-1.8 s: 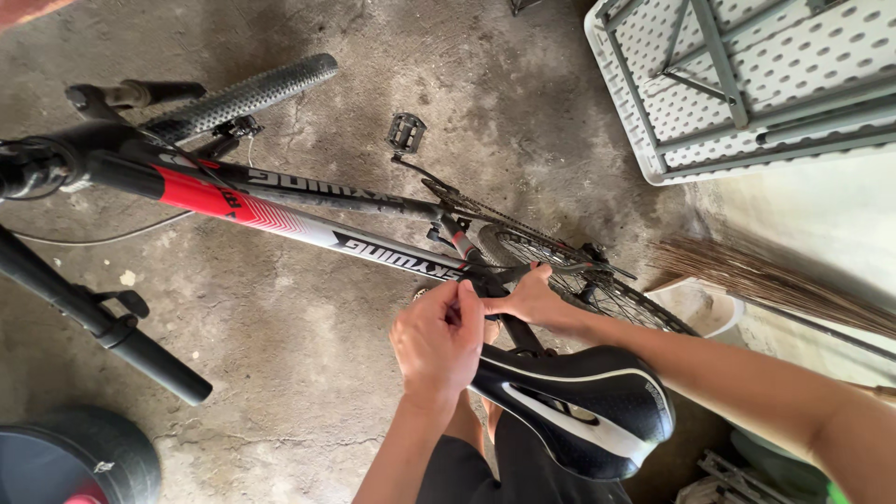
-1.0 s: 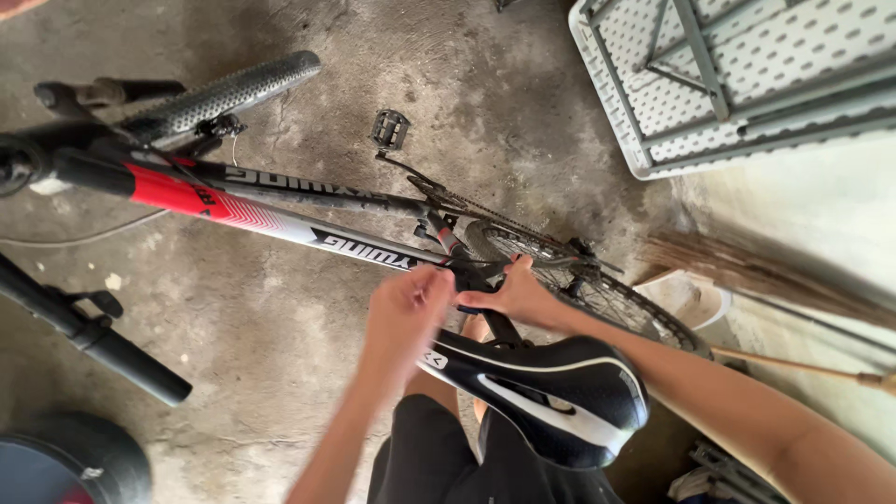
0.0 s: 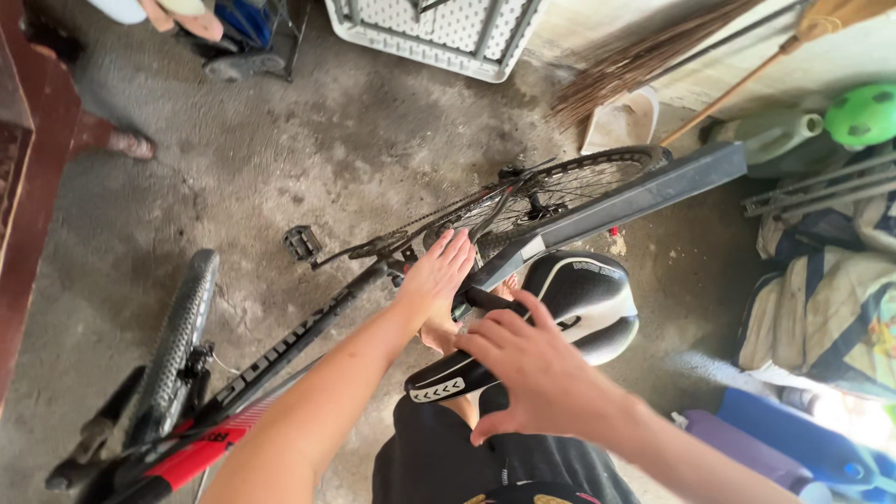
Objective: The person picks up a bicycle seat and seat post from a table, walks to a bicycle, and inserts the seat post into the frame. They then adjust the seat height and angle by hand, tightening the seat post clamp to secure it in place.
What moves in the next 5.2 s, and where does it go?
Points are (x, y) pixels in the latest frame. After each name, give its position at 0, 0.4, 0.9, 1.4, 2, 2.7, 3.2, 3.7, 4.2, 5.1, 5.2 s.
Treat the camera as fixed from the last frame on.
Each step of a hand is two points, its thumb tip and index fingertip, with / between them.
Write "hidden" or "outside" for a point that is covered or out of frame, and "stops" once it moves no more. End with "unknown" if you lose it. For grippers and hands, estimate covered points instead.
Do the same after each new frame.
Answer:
black and white bicycle saddle with seat post: (546, 319) (546, 323) (547, 318) (539, 339) stops
black, red and white mountain bike: (336, 357) (331, 357) (336, 353) (338, 354) (333, 362) (328, 372) (330, 370) (340, 362) (342, 362) (368, 343) (368, 343)
dark gray rear mudguard: (630, 200) (630, 200) (630, 200) (630, 200) (617, 217) (625, 258) (635, 259) (638, 276) (680, 272) (652, 208) (651, 206)
left hand: (452, 326)/(469, 244) (456, 326)/(462, 252) (463, 323)/(462, 258) (459, 334)/(456, 245) (436, 340)/(446, 248) (445, 333)/(441, 250) (448, 333)/(443, 254) (464, 329)/(452, 251) (472, 325)/(449, 245) (482, 311)/(461, 256) (482, 311)/(462, 258)
right hand: (476, 435)/(462, 340) (470, 394)/(467, 337) (482, 395)/(471, 335) (462, 365)/(463, 331) (458, 342)/(464, 255) (463, 334)/(473, 269) (464, 332)/(473, 270) (484, 359)/(508, 319) (572, 216)/(553, 221) (577, 242)/(572, 247) (576, 243)/(574, 245)

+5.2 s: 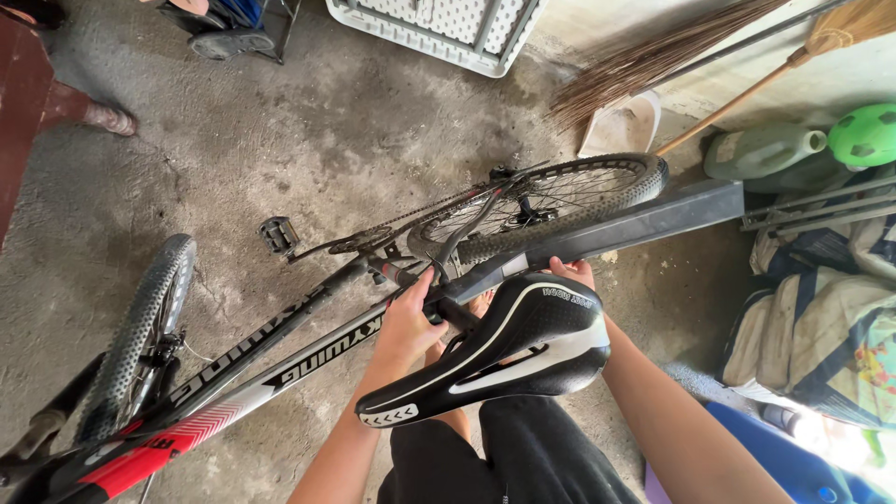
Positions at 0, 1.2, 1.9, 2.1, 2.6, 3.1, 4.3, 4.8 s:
black, red and white mountain bike: (329, 350) (324, 359) (331, 351) (325, 355) (314, 357) (310, 366) (318, 359) (310, 367)
dark gray rear mudguard: (623, 227) (433, 322) (433, 322) (433, 322) (535, 300) (499, 318) (527, 305) (517, 313)
left hand: (447, 324)/(430, 268) (436, 329)/(417, 290) (358, 375)/(380, 346) (343, 390)/(365, 354) (401, 320)/(401, 314) (397, 344)/(379, 323) (381, 314)/(387, 335) (388, 331)/(382, 329)
right hand: (552, 257)/(550, 259) (450, 215)/(454, 234) (408, 276)/(437, 283) (429, 286)/(450, 284) (458, 319)/(447, 299) (459, 319)/(441, 293) stops

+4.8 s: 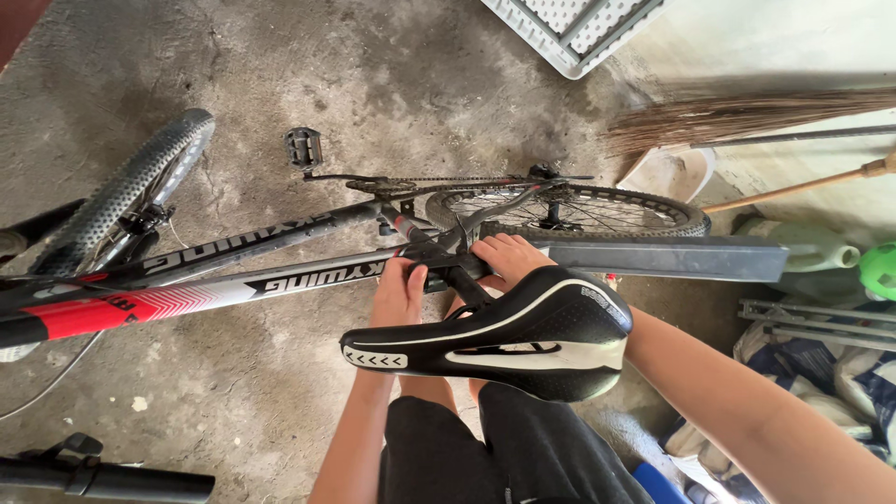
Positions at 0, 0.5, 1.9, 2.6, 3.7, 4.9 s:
left hand: (422, 266)/(414, 264) (425, 294)/(419, 260) (429, 272)/(425, 288) (428, 275)/(423, 286) (434, 279)/(423, 268) (423, 258)/(419, 264)

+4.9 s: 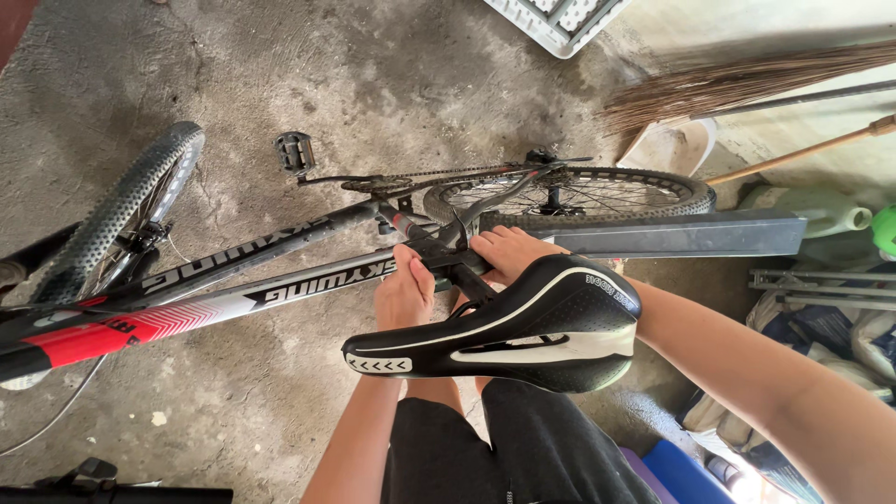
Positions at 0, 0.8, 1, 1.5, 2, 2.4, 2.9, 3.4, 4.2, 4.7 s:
dark gray rear mudguard: (669, 235) (681, 228) (661, 230) (664, 208) (661, 213) (669, 217) (694, 229) (658, 234) stops
right hand: (483, 281)/(478, 251) (621, 246)/(627, 244) (680, 249)/(669, 248) (678, 222)/(665, 223) (678, 228)/(666, 230) (679, 234)/(670, 236) (518, 248)/(508, 234) (476, 275)/(466, 249) stops

